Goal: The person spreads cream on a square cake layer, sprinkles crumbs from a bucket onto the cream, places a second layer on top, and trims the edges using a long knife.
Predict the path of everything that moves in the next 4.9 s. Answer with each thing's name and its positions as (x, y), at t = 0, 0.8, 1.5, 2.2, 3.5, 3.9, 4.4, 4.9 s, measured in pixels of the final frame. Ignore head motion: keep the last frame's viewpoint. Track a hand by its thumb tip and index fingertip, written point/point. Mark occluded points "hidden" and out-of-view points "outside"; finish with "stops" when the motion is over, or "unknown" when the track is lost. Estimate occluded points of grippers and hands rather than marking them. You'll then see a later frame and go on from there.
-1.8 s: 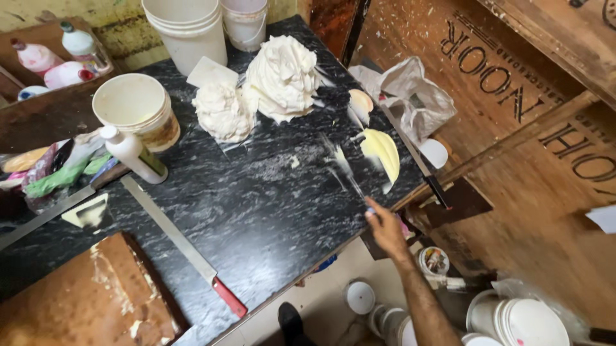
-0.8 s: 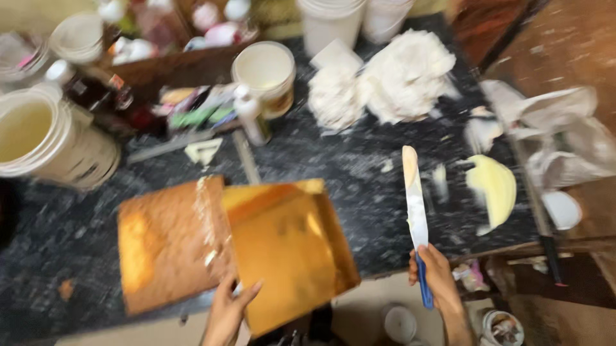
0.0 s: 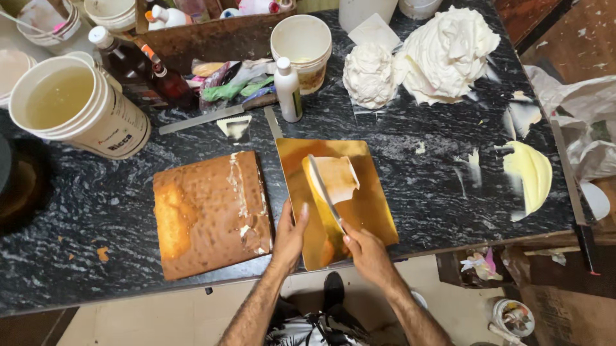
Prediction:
blue-handled palette knife: (332, 207) (347, 260) (411, 198) stops
gold square cake board: (337, 200) (333, 176) outside (32, 321) (123, 216) (147, 223) hidden hidden
brown-crusted square cake layer: (212, 213) (212, 213) (212, 213) (174, 212) (142, 219) (170, 216) (176, 209) (171, 209)
long red-handled knife: (273, 125) (273, 125) (280, 192) (283, 173) stops
left hand: (306, 210)/(300, 192) (293, 181)/(297, 166) outside outside (119, 243)/(136, 226) (148, 237)/(160, 234) (174, 222)/(152, 210) (200, 221)/(190, 199)
right hand: (350, 235)/(347, 220) (378, 285)/(371, 265) (333, 226)/(335, 217) (318, 191)/(296, 193) (187, 215)/(204, 190) (247, 191)/(256, 174) (237, 195)/(250, 162) (202, 204)/(200, 181)

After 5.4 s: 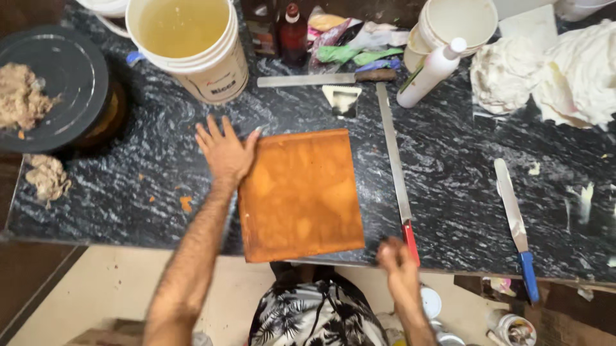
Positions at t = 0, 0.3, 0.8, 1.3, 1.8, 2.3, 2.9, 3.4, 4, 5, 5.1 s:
brown-crusted square cake layer: (301, 195) (303, 193) (302, 190) (303, 191) (318, 191) (304, 181) (309, 193) (310, 196) (304, 179) (290, 175) (289, 175)
long red-handled knife: (398, 173) (398, 173) (398, 173) (391, 163) (380, 168) (380, 168) (380, 168) (380, 168) (377, 209) (356, 198) (355, 196)
left hand: (263, 135)/(232, 119) (272, 146)/(256, 140) (250, 209)/(236, 211) (256, 212)/(237, 182) (275, 218)/(250, 193) (254, 217)/(224, 198) (243, 151)/(215, 130) (307, 201)/(277, 168) (339, 204)/(331, 168) (337, 205)/(335, 172) (337, 204)/(336, 173)
right hand: (382, 245)/(385, 234) (353, 223)/(340, 233) (378, 192)/(381, 170) (406, 219)/(409, 202) (356, 218)/(370, 185) (341, 201)/(366, 178) (317, 204)/(339, 179) (333, 213)/(347, 189) (371, 276)/(364, 269) (347, 258)/(337, 267) (350, 258)/(341, 267)

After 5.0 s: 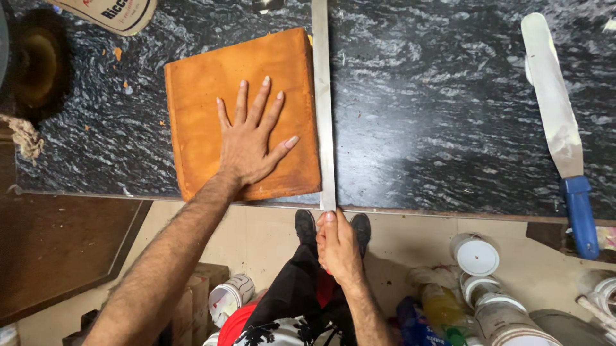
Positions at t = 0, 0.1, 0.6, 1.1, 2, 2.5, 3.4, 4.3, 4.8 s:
brown-crusted square cake layer: (244, 115) (243, 115) (239, 113) (226, 113) (221, 112) (213, 125) (214, 130) (204, 141) (208, 136)
long red-handled knife: (324, 125) (322, 122) (322, 124) (318, 172) (288, 200) (287, 220) (253, 221) (233, 224) (226, 218)
left hand: (296, 140)/(281, 93) (297, 140)/(284, 93) (296, 140)/(284, 94) (296, 141)/(284, 94) (298, 136)/(285, 90) (255, 130)/(225, 89) (243, 136)/(213, 99) (189, 174)/(170, 150) (186, 171)/(173, 149)
right hand: (331, 212)/(321, 226) (336, 212)/(326, 225) (330, 215)/(322, 228) (321, 229)/(316, 239) (294, 219)/(289, 239) (290, 242)/(285, 256) (252, 242)/(249, 260) (228, 241)/(228, 257) (221, 234)/(220, 249)

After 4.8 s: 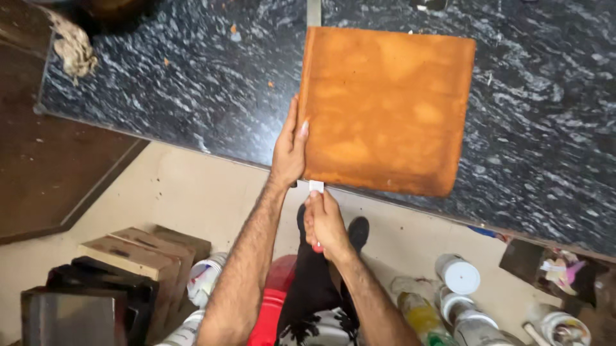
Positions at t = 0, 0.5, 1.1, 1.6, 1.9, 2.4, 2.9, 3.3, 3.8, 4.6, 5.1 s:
brown-crusted square cake layer: (385, 109) (381, 113) (363, 136) (363, 136) (363, 136) (363, 136) (382, 131) (298, 124) (191, 124) (204, 100) (204, 100)
long red-handled knife: (316, 186) (314, 195) (266, 183) (251, 23) outside (341, 3) outside stops
left hand: (304, 131)/(294, 105) (303, 130)/(272, 105) (190, 155)/(155, 161) (206, 91)/(151, 83) (237, 36)/(195, 8) (251, 37)/(231, 24) (334, 116)/(302, 72) (238, 109)/(233, 86) (160, 89)/(124, 73) (367, 204)/(345, 149) (370, 205)/(365, 176)
right hand: (315, 201)/(309, 215) (316, 227)/(311, 239) (308, 252)/(312, 265) (325, 74)/(336, 63) (368, 44)/(383, 31) outside (451, 131)/(491, 123) (355, 126)/(364, 107) (351, 104)/(357, 92) outside outside

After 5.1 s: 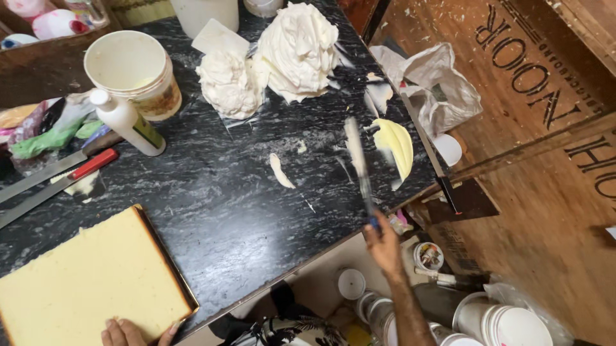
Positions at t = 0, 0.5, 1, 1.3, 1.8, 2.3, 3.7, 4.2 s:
blue-handled palette knife: (362, 178) (414, 176) (350, 202) (345, 210) (316, 250) (397, 186) (105, 296) (63, 321)
left hand: (180, 321)/(148, 311) (172, 323)/(131, 319) (163, 320)/(119, 311) (151, 290)/(104, 279) (160, 283)/(118, 272) (102, 335)/(57, 342) outside/(79, 326) outside
right hand: (364, 227)/(369, 206) (409, 207)/(421, 192) (359, 225)/(358, 212) (341, 242)/(345, 220) (338, 266)/(333, 269) (402, 205)/(404, 189) (161, 317)/(156, 292) (122, 339)/(113, 313)

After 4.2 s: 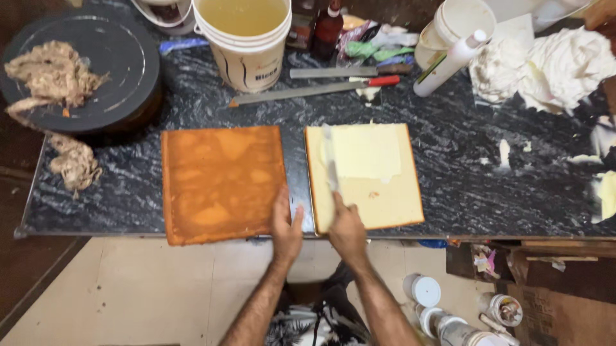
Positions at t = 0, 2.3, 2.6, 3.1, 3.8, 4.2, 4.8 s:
blue-handled palette knife: (333, 178) (555, 206) (476, 212) (409, 216) (408, 220) (384, 257) (350, 238)
left hand: (300, 208)/(285, 191) (294, 229)/(273, 225) (320, 206)/(299, 198) (254, 251)/(238, 239) (290, 245)/(281, 228) (309, 243)/(294, 225) (290, 236)/(273, 212)
right hand: (342, 216)/(339, 194) (559, 216)/(551, 207) (500, 256)/(492, 238) (425, 239)/(427, 222) (419, 255)/(415, 237) (404, 301)/(397, 280) (372, 274)/(362, 253)

